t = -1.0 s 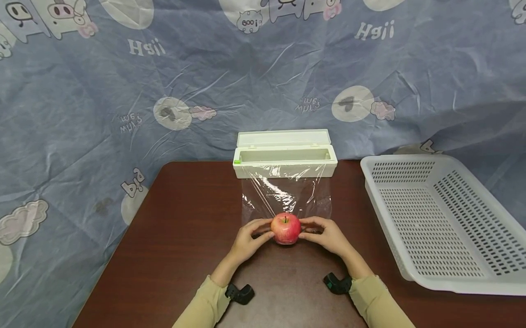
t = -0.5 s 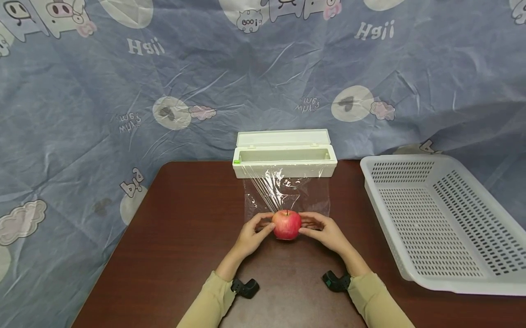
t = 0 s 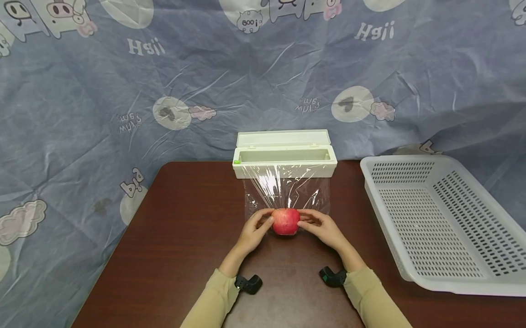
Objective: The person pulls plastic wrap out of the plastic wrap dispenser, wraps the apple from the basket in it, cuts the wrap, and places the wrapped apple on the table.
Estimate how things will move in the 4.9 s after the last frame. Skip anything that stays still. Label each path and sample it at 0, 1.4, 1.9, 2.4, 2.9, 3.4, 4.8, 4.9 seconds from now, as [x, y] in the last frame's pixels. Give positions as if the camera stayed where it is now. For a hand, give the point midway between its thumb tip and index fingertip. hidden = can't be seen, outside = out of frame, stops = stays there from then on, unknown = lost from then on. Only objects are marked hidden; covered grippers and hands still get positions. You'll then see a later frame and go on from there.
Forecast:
red apple: [285, 221] [286, 211] [286, 210] [285, 208] [285, 201] [284, 198] [283, 193] [283, 193]
clear plastic wrap sheet: [286, 196] [287, 192] [287, 191] [286, 190] [286, 188] stops
left hand: [279, 215] [278, 211] [283, 214] [282, 211] [283, 203] [281, 201] [283, 195] [282, 195]
right hand: [304, 218] [304, 213] [302, 212] [300, 208] [301, 200] [300, 197] stops

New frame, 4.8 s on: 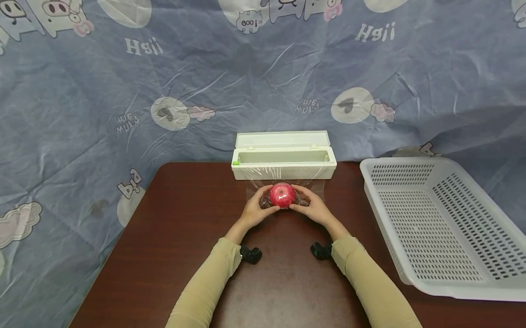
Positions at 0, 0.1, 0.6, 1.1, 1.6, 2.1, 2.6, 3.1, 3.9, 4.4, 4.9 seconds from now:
red apple: [282, 195] [282, 195] [282, 191] [281, 188] [283, 184] [283, 180] [283, 177] [283, 177] [283, 176] [282, 174] [282, 172]
clear plastic wrap sheet: [284, 186] [284, 186] [284, 184] [284, 184] [284, 182] [284, 179] [284, 177] [284, 177] [284, 176] [283, 174] [283, 172]
left hand: [282, 197] [281, 196] [282, 190] [282, 190] [283, 186] [282, 181] [283, 179] [283, 179] [282, 176] [281, 169] [282, 169]
right hand: [297, 196] [297, 196] [298, 190] [297, 186] [299, 180] [297, 182] [299, 181] [298, 182] [298, 180] stops

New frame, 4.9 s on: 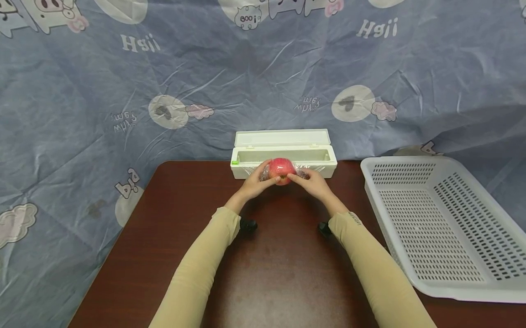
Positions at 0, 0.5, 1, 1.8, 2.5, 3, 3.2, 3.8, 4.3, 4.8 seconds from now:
right hand: [298, 177] [298, 168] [289, 169] [291, 167] [291, 169] [291, 169] [292, 170] [292, 176] stops

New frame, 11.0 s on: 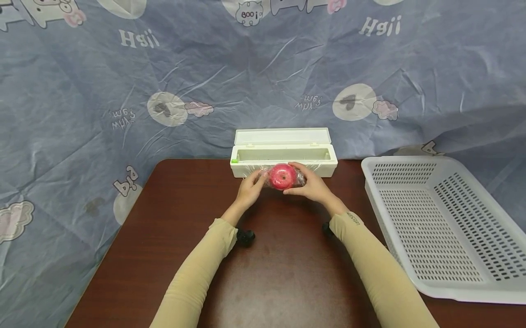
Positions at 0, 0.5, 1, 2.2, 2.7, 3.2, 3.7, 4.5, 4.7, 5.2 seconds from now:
left hand: [273, 175] [266, 173] [272, 168] [282, 180] [280, 180] [281, 179] stops

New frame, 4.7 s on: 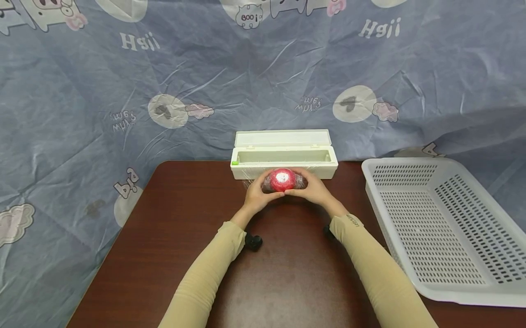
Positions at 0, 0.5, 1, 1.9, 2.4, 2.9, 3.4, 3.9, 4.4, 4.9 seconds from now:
red apple: [283, 180] [282, 182] [281, 183] [282, 182] [282, 183] [282, 185] [282, 188] [283, 190] stops
left hand: [285, 182] [284, 183] [284, 185] [283, 181] [281, 181] [278, 181] [278, 185] [278, 186] [274, 184] [256, 174]

